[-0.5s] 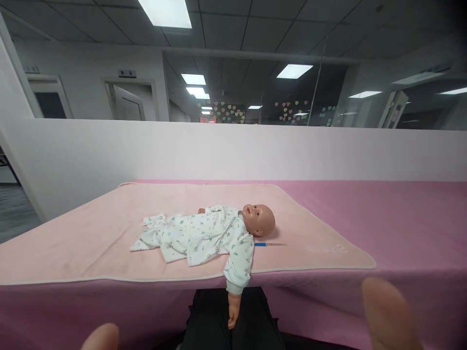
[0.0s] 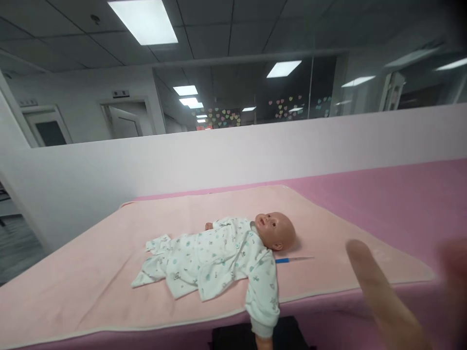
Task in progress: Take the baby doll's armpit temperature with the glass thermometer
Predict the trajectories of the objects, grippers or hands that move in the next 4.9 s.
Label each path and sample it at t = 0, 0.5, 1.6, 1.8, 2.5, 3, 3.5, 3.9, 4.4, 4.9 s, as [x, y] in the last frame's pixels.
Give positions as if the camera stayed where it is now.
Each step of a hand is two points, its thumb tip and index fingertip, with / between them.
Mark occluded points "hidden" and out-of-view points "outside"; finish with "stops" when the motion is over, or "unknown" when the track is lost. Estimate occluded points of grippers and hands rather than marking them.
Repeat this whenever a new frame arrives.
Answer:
glass thermometer with blue cap: [295, 260] [295, 260] [303, 253] [301, 255] [309, 179] [246, 200] [243, 217] [277, 178] [256, 236] [293, 257]

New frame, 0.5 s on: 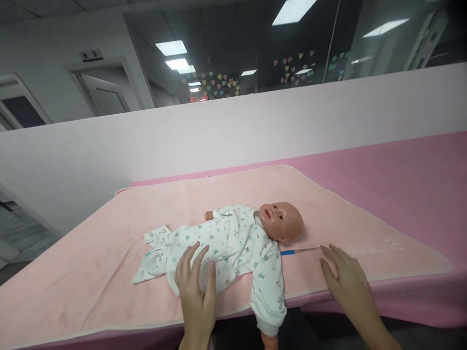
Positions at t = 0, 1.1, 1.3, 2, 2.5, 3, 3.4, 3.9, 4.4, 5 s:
glass thermometer with blue cap: [300, 251] [315, 252] [313, 256] [340, 175] [254, 206] [250, 229] [305, 185] [265, 245] [300, 251] [297, 247]
left hand: [211, 265]/[208, 251] [225, 246]/[226, 246] [221, 247]/[223, 245] [215, 243]/[217, 243] [214, 248]/[215, 241] [217, 249]/[217, 242] [216, 249]/[217, 242] [213, 249]/[212, 242] [251, 225]/[253, 219] [249, 237]/[252, 233]
right hand: [321, 262]/[318, 250] [321, 244]/[316, 238] [312, 248]/[306, 251] [304, 181]/[294, 198] [256, 183]/[247, 200] [261, 185]/[258, 200] [274, 185]/[259, 213] [267, 224]/[263, 244] [316, 232]/[307, 236] [251, 236]/[245, 228]

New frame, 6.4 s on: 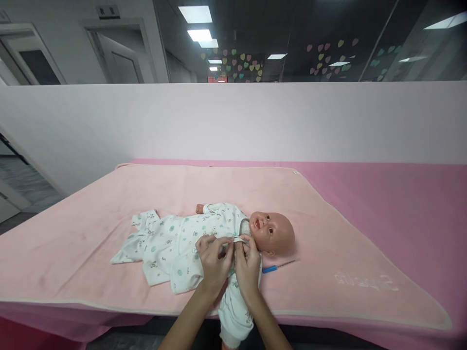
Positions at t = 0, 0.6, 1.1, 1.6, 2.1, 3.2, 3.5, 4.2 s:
left hand: [230, 242]/[232, 242] [231, 242]/[232, 244] [232, 243]/[233, 243] [232, 244]/[233, 243] [212, 245]/[218, 237] [209, 245]/[214, 245] [209, 245]/[212, 244] [211, 253]/[217, 249]
right hand: [239, 241]/[238, 240] [240, 241]/[237, 240] [240, 241]/[237, 240] [239, 243]/[238, 241] [237, 241]/[237, 239] [216, 246]/[213, 251] [215, 246]/[213, 252] [218, 246]/[216, 259]

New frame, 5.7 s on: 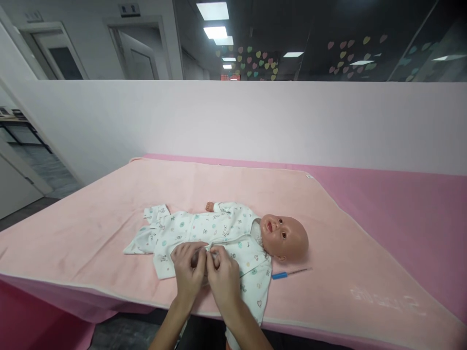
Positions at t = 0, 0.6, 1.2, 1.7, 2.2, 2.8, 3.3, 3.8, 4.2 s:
glass thermometer with blue cap: [291, 273] [291, 273] [291, 273] [291, 273] [291, 273] [291, 273] [292, 277] [304, 292] [256, 226]
left hand: [204, 250]/[207, 250] [204, 251]/[208, 251] [205, 257]/[211, 255] [206, 258]/[212, 255] [199, 250]/[202, 244] [240, 240]/[244, 236] [229, 225]/[229, 235] [228, 194]/[226, 196] [234, 200]/[229, 201]
right hand: [209, 251]/[208, 255] [209, 252]/[207, 258] [211, 253]/[210, 261] [211, 252]/[211, 263] [222, 256]/[219, 246] [306, 276]/[300, 262] [305, 277]/[299, 269] [324, 289]/[313, 284] [264, 224]/[260, 215]

